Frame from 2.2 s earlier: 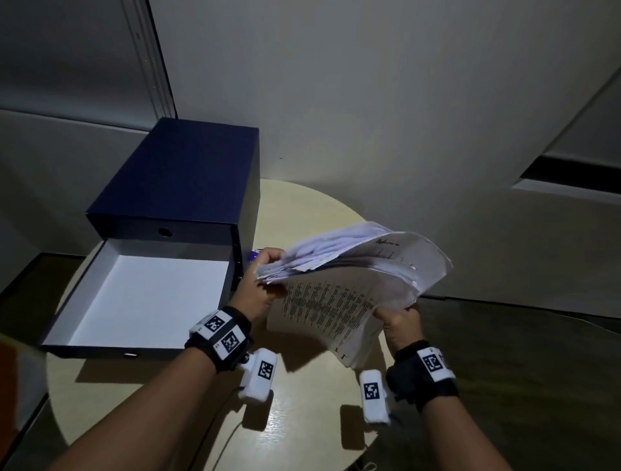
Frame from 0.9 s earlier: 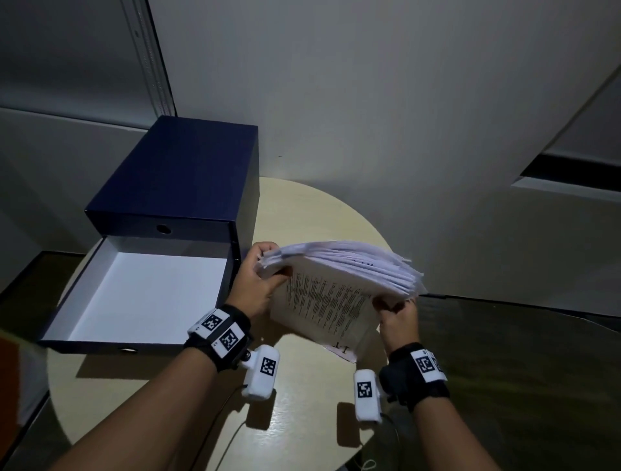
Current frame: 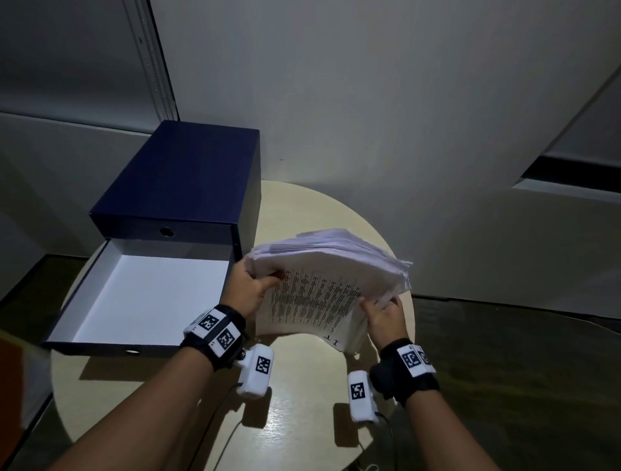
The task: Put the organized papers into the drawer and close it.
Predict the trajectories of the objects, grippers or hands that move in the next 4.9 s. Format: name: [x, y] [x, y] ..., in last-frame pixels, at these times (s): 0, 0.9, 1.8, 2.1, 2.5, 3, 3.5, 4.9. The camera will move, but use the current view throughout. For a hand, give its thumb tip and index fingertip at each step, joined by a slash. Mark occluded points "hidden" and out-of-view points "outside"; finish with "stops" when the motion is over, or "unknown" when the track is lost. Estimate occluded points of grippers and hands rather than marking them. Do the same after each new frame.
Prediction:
stack of printed papers: [323, 286] [329, 281] [329, 278] [328, 277] [338, 280] [352, 299] [345, 322] [340, 334]
left hand: [283, 278]/[280, 254] [278, 233]/[283, 232] [297, 233]/[298, 231] [266, 235]/[271, 229] [332, 265]/[317, 217] [281, 278]/[282, 264] [281, 331]/[276, 302] [272, 297]/[271, 303]
right hand: [360, 299]/[365, 289] [389, 250]/[384, 252] [381, 250]/[382, 254] [366, 267]/[387, 244] [378, 262]/[372, 245] [423, 290]/[486, 257] [400, 342]/[406, 320] [412, 318]/[418, 321]

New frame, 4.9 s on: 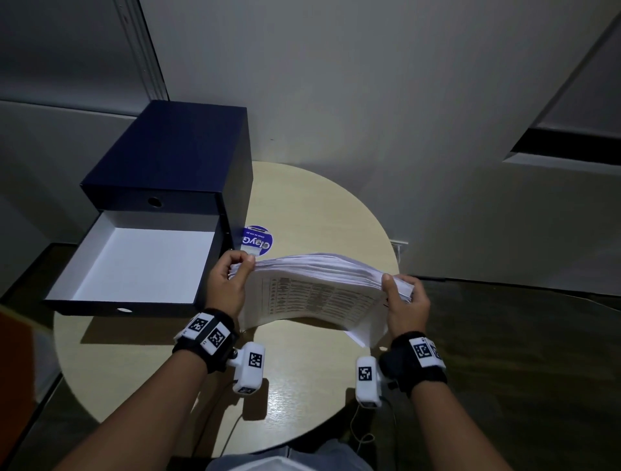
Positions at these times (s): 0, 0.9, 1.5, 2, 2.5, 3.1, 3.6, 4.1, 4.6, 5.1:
stack of printed papers: [318, 291] [317, 291] [316, 303] [310, 293] [309, 289] [308, 276] [311, 277] [306, 292] [312, 271] [321, 269]
left hand: [253, 257]/[252, 264] [246, 253]/[249, 255] [243, 289]/[252, 273] [250, 296]/[249, 277] [249, 285]/[241, 263] [244, 248]/[245, 251] [241, 242]/[245, 247] [244, 230]/[245, 241] [259, 214]/[255, 231] [312, 252]/[302, 210]
right hand: [388, 275]/[394, 279] [391, 282]/[394, 277] [387, 314]/[388, 288] [371, 316]/[368, 305] [373, 304]/[384, 280] [375, 269]/[377, 267] [362, 310]/[382, 275] [351, 375]/[375, 286] [346, 327]/[364, 289] [370, 239]/[363, 235]

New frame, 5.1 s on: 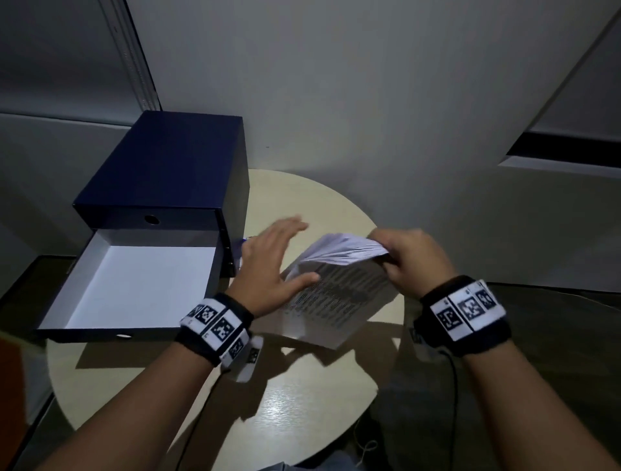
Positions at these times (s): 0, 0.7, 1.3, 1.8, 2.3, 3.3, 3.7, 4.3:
stack of printed papers: [330, 288] [316, 261] [303, 269] [306, 285] [306, 289] [305, 270] [307, 262] [304, 270]
left hand: [321, 272]/[308, 228] [271, 250]/[262, 224] [262, 253]/[260, 230] [270, 265]/[257, 237] [261, 264]/[259, 246] [263, 253]/[256, 233] [262, 242]/[252, 228] [253, 218]/[261, 221]
right hand: [379, 257]/[371, 252] [353, 260]/[366, 238] [346, 265]/[356, 241] [353, 285]/[363, 255] [360, 274]/[360, 257] [352, 264]/[360, 241] [353, 255]/[362, 234] [363, 228]/[355, 237]

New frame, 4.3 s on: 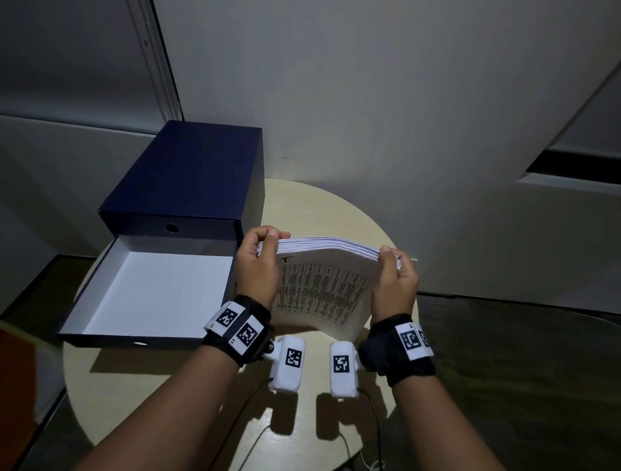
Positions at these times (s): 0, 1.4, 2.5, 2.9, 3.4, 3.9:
stack of printed papers: [323, 286] [344, 304] [335, 322] [338, 323] [336, 321] [325, 315]
left hand: [274, 231]/[282, 235] [265, 276]/[272, 251] [267, 287]/[272, 290] [266, 286]/[270, 289] [276, 315]/[270, 298] [308, 279]/[308, 264]
right hand: [384, 246]/[376, 254] [413, 298]/[416, 282] [413, 313]/[412, 313] [412, 311]/[412, 313] [394, 322]/[420, 294] [347, 286]/[343, 282]

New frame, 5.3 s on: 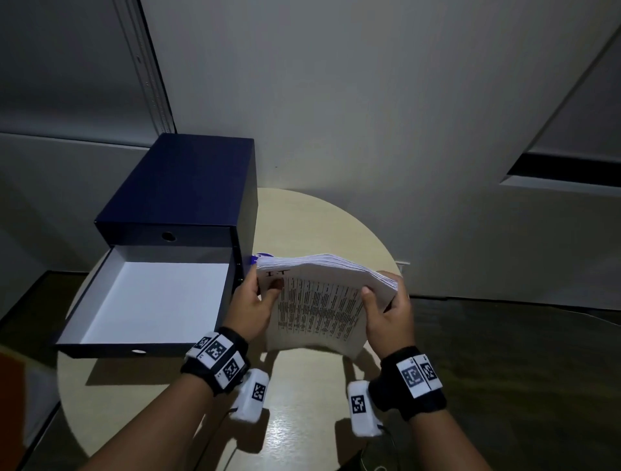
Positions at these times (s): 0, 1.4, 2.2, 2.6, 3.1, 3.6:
stack of printed papers: [320, 303] [327, 294] [320, 302] [325, 301] [321, 302] [325, 257]
left hand: [277, 285]/[277, 264] [284, 271]/[281, 252] [282, 309]/[274, 291] [274, 243]/[278, 247] [287, 302]/[271, 271] [258, 319]/[257, 311]
right hand: [364, 290]/[375, 273] [367, 270]/[378, 264] [352, 311]/[369, 294] [386, 258]/[384, 263] [366, 294]/[375, 281] [387, 209]/[394, 197]

